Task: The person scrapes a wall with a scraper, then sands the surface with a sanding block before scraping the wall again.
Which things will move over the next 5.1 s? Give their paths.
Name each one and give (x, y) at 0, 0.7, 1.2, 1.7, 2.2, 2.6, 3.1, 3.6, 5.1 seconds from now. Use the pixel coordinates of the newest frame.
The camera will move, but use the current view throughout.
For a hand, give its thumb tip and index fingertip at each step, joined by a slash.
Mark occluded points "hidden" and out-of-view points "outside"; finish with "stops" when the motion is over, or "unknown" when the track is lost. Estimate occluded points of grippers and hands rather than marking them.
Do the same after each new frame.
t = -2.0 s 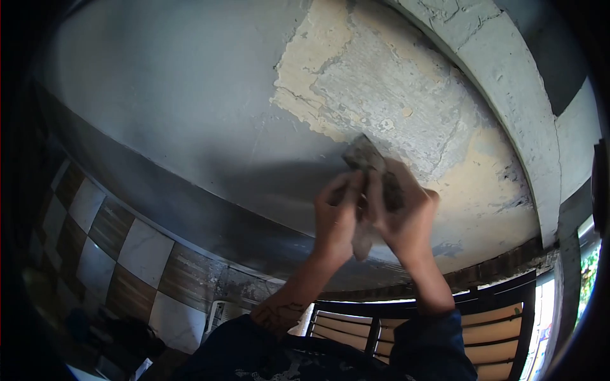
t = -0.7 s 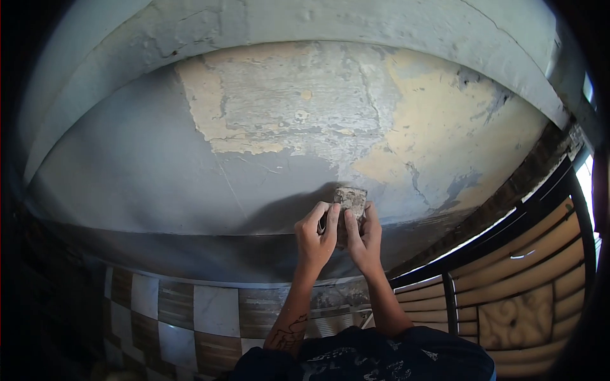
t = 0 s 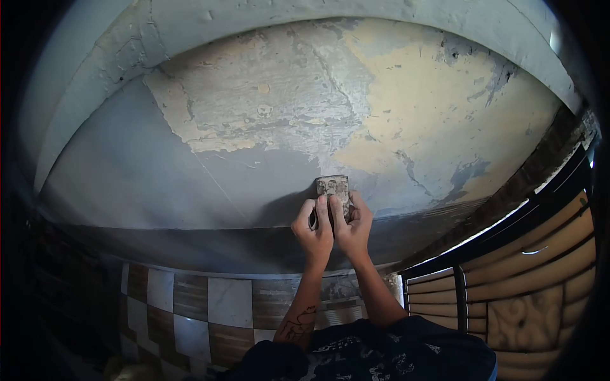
flat rectangular metal scraper blade: (334, 195) (336, 194) (335, 196) (334, 191) (334, 195) (333, 190) (332, 188) (334, 185) (327, 171)
left hand: (321, 199)/(323, 216) (322, 196)/(325, 212) (321, 198)/(323, 215) (320, 193)/(321, 210) (321, 198)/(320, 215) (319, 191)/(319, 207) (319, 187)/(320, 205) (319, 185)/(319, 203) (310, 173)/(313, 194)
right hand: (333, 198)/(333, 195) (335, 195)/(334, 197) (336, 199)/(334, 197) (335, 196)/(334, 196) (335, 199)/(335, 200) (332, 194)/(333, 194) (333, 188)/(334, 189) (335, 189)/(333, 190) (327, 177)/(327, 175)

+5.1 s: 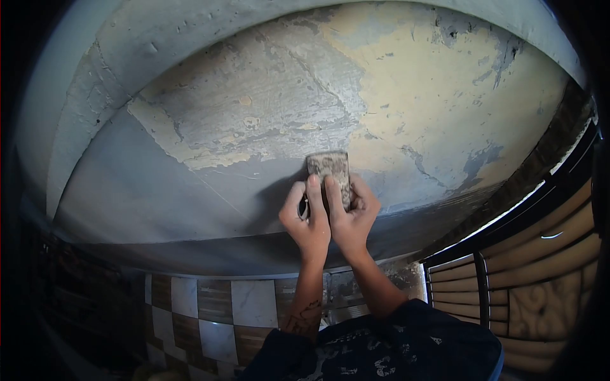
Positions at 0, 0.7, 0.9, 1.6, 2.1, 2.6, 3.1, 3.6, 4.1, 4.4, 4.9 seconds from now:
flat rectangular metal scraper blade: (329, 175) (335, 198) (334, 195) (335, 190) (337, 197) (334, 196) (326, 185) (333, 196) (335, 202) (336, 204) (362, 205)
left hand: (311, 179)/(316, 200) (320, 194)/(324, 212) (318, 195)/(322, 213) (319, 189)/(325, 209) (323, 197)/(328, 212) (320, 197)/(325, 211) (310, 189)/(319, 205) (317, 197)/(327, 213) (322, 202)/(328, 219) (322, 207)/(332, 218) (344, 232)/(335, 228)
right hand: (329, 182)/(329, 179) (334, 196)/(335, 196) (333, 196)/(334, 196) (336, 191)/(336, 194) (337, 198)/(338, 198) (335, 197)/(337, 195) (329, 191)/(332, 193) (335, 199)/(336, 199) (337, 205)/(339, 203) (339, 211)/(341, 206) (362, 214)/(364, 194)

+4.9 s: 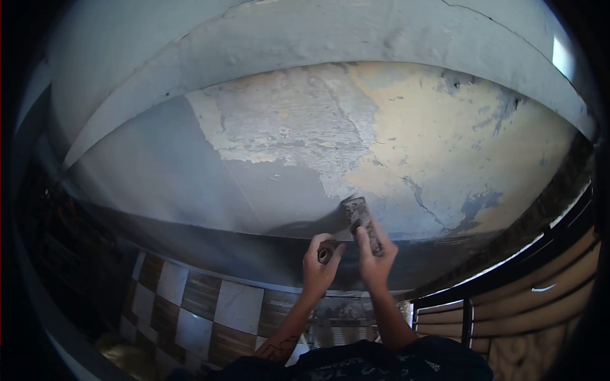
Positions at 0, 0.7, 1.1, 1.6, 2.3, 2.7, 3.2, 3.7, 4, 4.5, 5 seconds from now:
flat rectangular metal scraper blade: (361, 222) (383, 209) (339, 181) (334, 173) (334, 176) (350, 183) (352, 190) (365, 209) (371, 216) (371, 184) (367, 178)
putty knife with wooden handle: (325, 254) (302, 284) (342, 246) hidden hidden hidden (334, 252) (318, 248) (324, 253) (309, 259) (310, 265)
left hand: (341, 244)/(334, 239) (307, 278)/(312, 264) (342, 240)/(332, 191) (341, 237)/(337, 191) (344, 243)/(336, 195) (356, 242)/(346, 197) (339, 250)/(330, 203) (326, 241)/(318, 211) (330, 250)/(332, 226) (317, 255)/(325, 236) (317, 261)/(327, 243)
right hand: (359, 230)/(365, 214) (386, 208)/(389, 188) (345, 180)/(338, 162) (342, 175)/(331, 155) (335, 176)/(332, 161) (352, 183)/(347, 168) (357, 191)/(351, 175) (367, 207)/(373, 191) (372, 208)/(378, 197) (369, 176)/(364, 165) (358, 172)/(356, 163)

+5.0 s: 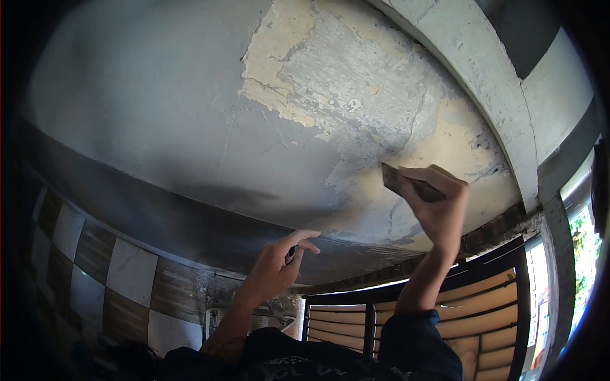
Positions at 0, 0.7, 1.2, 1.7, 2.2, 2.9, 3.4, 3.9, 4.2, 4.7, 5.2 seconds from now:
flat rectangular metal scraper blade: (408, 185) (384, 198) (369, 200) (381, 203) (381, 203) (379, 220) (381, 221) (378, 227) (366, 224) (357, 226) (364, 224)
putty knife with wooden handle: (291, 254) (292, 253) (293, 256) (296, 257) (301, 267) (298, 272) (298, 278) (293, 294) (302, 304) (319, 313) (346, 316)
left hand: (301, 251)/(316, 233) (302, 250)/(315, 231) (304, 249)/(317, 233) (310, 254)/(324, 237) (315, 263)/(329, 246) (312, 269)/(326, 254) (311, 276)/(324, 262) (304, 288)/(317, 271) (312, 299)/(322, 281) (322, 306)/(335, 288) (351, 307)/(367, 289)
right hand: (399, 176)/(401, 168) (382, 192)/(380, 185) (368, 198)/(368, 194) (381, 204)/(382, 198) (375, 199)/(380, 196) (374, 217)/(379, 216) (379, 220)/(386, 220) (371, 226)/(377, 223) (361, 224)/(366, 222) stops

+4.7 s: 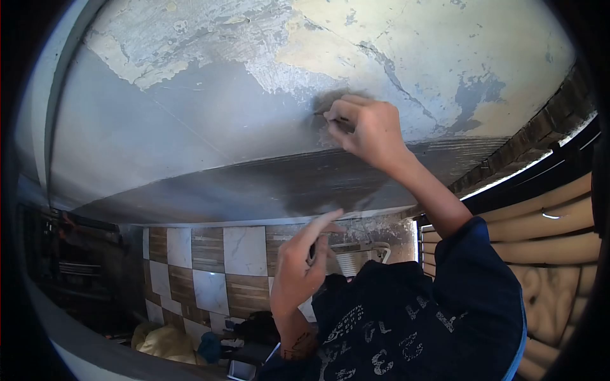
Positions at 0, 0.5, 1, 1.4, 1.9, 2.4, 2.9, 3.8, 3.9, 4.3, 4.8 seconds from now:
flat rectangular metal scraper blade: (340, 121) (346, 115) (351, 118) (343, 129) (347, 122) (358, 123) (351, 128) (359, 127) (343, 115) (321, 196) (295, 241)
putty knife with wooden handle: (314, 251) (343, 253) (304, 261) (318, 260) (315, 261) (302, 274) (315, 283) (306, 282) (303, 276) (283, 272) (272, 266)
left hand: (320, 241)/(333, 213) (355, 239)/(374, 209) (322, 246)/(330, 223) (330, 243)/(339, 222) (326, 242)/(336, 222) (315, 255)/(322, 231) (333, 261)/(343, 239) (323, 258)/(337, 234) (315, 254)/(323, 228) (292, 262)/(289, 236) (280, 252)/(281, 240)
right hand: (341, 123)/(342, 118) (342, 118)/(342, 112) (341, 117)/(345, 115) (334, 126)/(336, 125) (342, 117)/(343, 117) (347, 117)/(352, 118) (338, 124)/(343, 124) (345, 118)/(351, 121) (331, 111)/(334, 108) (319, 191)/(318, 183) (295, 232)/(289, 222)

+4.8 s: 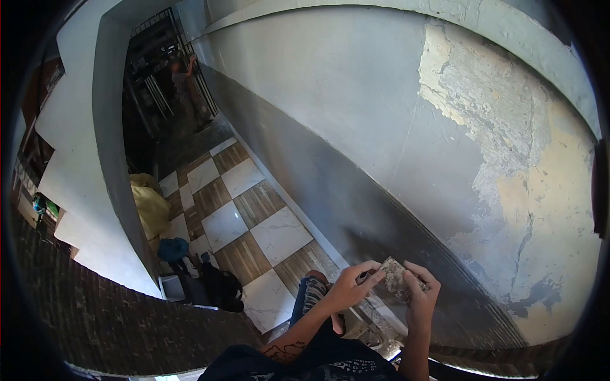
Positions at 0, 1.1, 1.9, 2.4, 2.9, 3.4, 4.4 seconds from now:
flat rectangular metal scraper blade: (397, 278) (388, 279) (390, 284) (473, 239) stops
putty knife with wooden handle: (364, 277) (359, 274) (366, 273) (447, 238) (456, 241) stops
left hand: (384, 275)/(386, 269) (377, 269)/(377, 268) (382, 269)/(382, 266) (463, 229)/(451, 238) (469, 229)/(459, 239) (469, 232)/(458, 242) (469, 225)/(459, 238)
right hand: (406, 274)/(407, 265) (395, 275)/(393, 273) (392, 285)/(391, 280) (473, 240)/(469, 241) (471, 241)/(470, 246) (475, 242)/(470, 248) (476, 237)/(472, 242)

